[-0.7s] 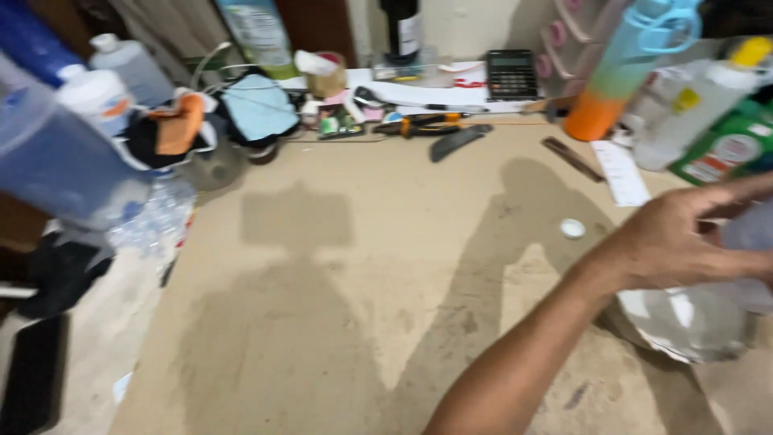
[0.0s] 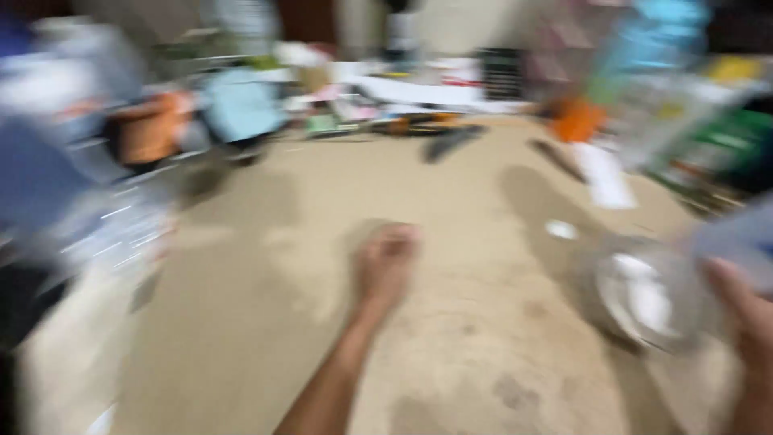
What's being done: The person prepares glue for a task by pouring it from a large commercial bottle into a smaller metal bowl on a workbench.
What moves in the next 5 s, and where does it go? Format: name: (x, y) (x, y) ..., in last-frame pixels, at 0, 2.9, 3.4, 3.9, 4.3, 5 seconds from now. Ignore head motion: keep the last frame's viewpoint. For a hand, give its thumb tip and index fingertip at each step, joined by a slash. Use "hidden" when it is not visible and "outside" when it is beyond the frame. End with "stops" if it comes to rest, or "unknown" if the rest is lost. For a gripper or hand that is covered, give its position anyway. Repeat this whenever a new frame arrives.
large white glue bottle with blue label: (743, 245) hidden hidden outside outside outside
left hand: (412, 241)/(412, 232) (446, 261)/(429, 289) (447, 255)/(431, 281) (450, 274)/(434, 296) (458, 278)/(443, 311) (455, 278)/(435, 307)

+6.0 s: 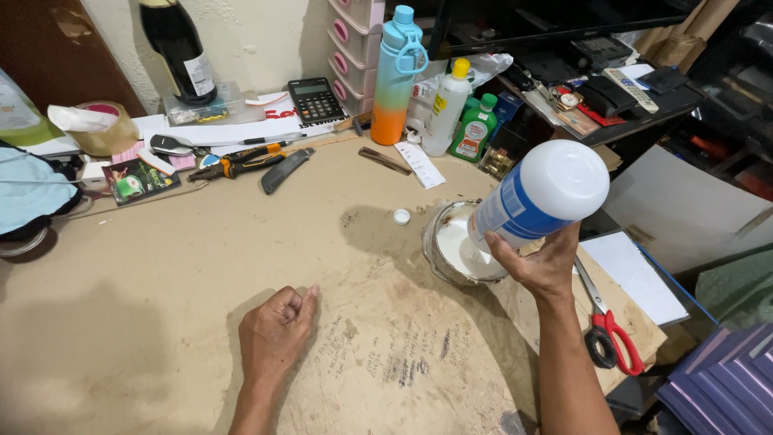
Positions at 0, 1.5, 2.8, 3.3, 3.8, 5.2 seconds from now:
large white glue bottle with blue label: (537, 197) (538, 198) (545, 188) (543, 187) (538, 191) (554, 182)
right hand: (494, 235)/(559, 176) (494, 235)/(559, 178) (498, 222)/(566, 168) (495, 223)/(562, 169) (494, 224)/(561, 174) (541, 193)/(568, 171)

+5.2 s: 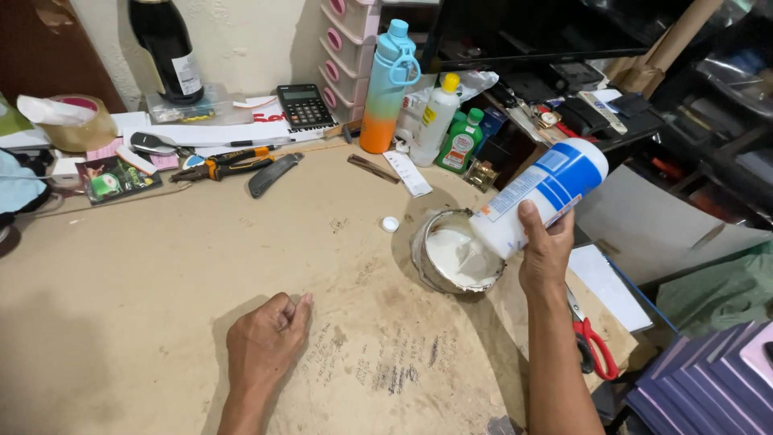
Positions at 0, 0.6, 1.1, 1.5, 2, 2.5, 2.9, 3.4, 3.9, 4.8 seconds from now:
large white glue bottle with blue label: (539, 196) (540, 196) (543, 195) (542, 195) (518, 196) (521, 197) (526, 195) (533, 193) (538, 198) (528, 203)
right hand: (528, 205)/(551, 186) (528, 206)/(551, 186) (520, 211)/(553, 185) (514, 212)/(556, 184) (483, 225)/(536, 183) (484, 230)/(530, 190) (494, 223)/(540, 188) (501, 218)/(545, 190) (537, 204)/(547, 187) (521, 221)/(536, 191)

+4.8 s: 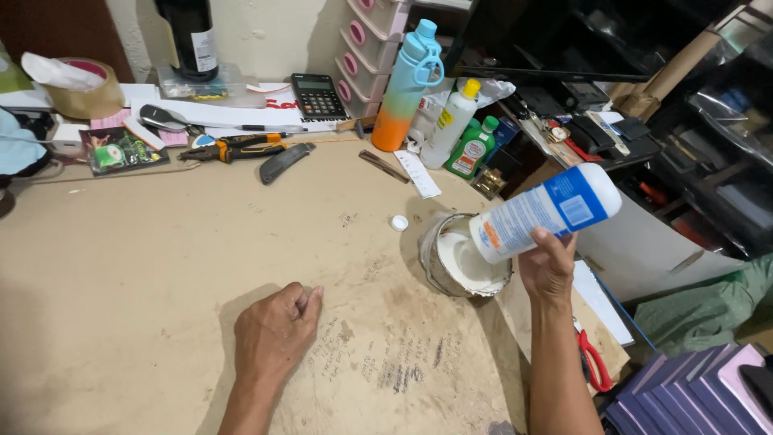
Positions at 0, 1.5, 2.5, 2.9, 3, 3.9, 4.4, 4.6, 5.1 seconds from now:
large white glue bottle with blue label: (543, 213) (570, 208) (574, 204) (580, 215) (587, 216) (581, 209) (575, 203) (577, 204) (582, 204)
left hand: (318, 294)/(303, 324) (503, 241)/(507, 190) (502, 234)/(525, 194) (526, 257)/(544, 190) (527, 259)/(548, 189) (525, 255)/(525, 210) (532, 253)/(538, 183) stops
right hand: (536, 230)/(552, 202) (540, 234)/(560, 203) (536, 238)/(570, 209) (525, 239)/(554, 209) (532, 246)/(567, 206) (532, 241)/(587, 209) (544, 245)/(579, 211) (543, 245)/(578, 212) (541, 248)/(573, 216)

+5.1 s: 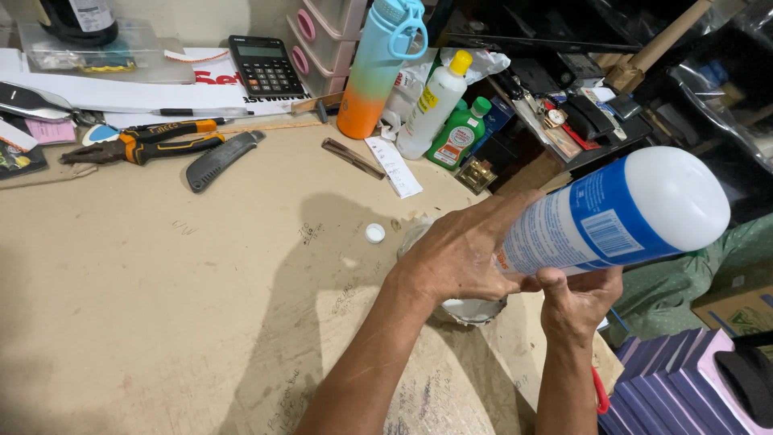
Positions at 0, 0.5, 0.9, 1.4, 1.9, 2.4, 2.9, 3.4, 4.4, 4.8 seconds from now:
large white glue bottle with blue label: (598, 220) (597, 221) (576, 212) (572, 209) (573, 211) (598, 234) (598, 228) (562, 214) (557, 217) (555, 219)
small white bottle cap: (376, 232) (376, 232) (376, 232) (376, 232) (376, 232) (376, 232) (376, 232) (372, 230) (359, 265) (366, 267)
left hand: (533, 283)/(550, 191) (525, 283)/(549, 190) (526, 284)/(538, 194) (529, 286)/(534, 196) (526, 285)/(532, 198) (522, 286)/(555, 194) (532, 281)/(540, 196) (369, 243)/(359, 207) (372, 276)/(349, 244) (379, 273)/(357, 236)
right hand: (542, 270)/(579, 227) (540, 272)/(575, 231) (546, 266)/(576, 221) (543, 263)/(570, 217) (543, 263)/(570, 218) (540, 273)/(612, 219) (527, 259)/(595, 213) (542, 218)/(563, 208) (512, 230)/(555, 208) (537, 218)/(551, 212)

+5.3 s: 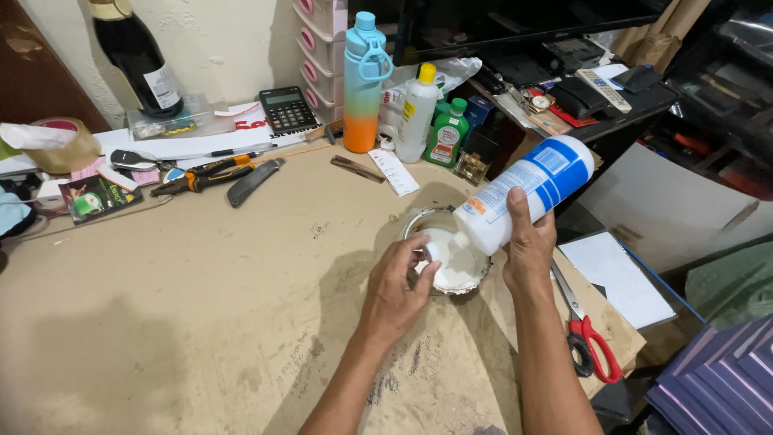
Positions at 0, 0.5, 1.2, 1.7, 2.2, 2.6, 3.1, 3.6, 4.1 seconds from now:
large white glue bottle with blue label: (523, 193) (521, 196) (518, 197) (540, 201) (541, 199) (547, 199) (544, 200) (525, 205) (520, 205)
small white bottle cap: (431, 251) (448, 249) (445, 247) (434, 251) (423, 255) (434, 247) (443, 232) (435, 239) (418, 255)
left hand: (435, 267)/(425, 237) (451, 261)/(446, 235) (450, 257)/(442, 233) (445, 269)/(444, 248) (425, 266)/(432, 249) (432, 257)/(440, 239) (444, 243)/(443, 220) (436, 252)/(435, 228) (426, 270)/(407, 234)
right hand: (512, 186)/(524, 189) (520, 184)/(521, 189) (517, 184)/(516, 189) (552, 182)/(534, 191) (548, 183)/(539, 192) (558, 182)/(543, 193) (563, 182)/(539, 193) (557, 186)/(520, 199) (549, 183)/(514, 197)

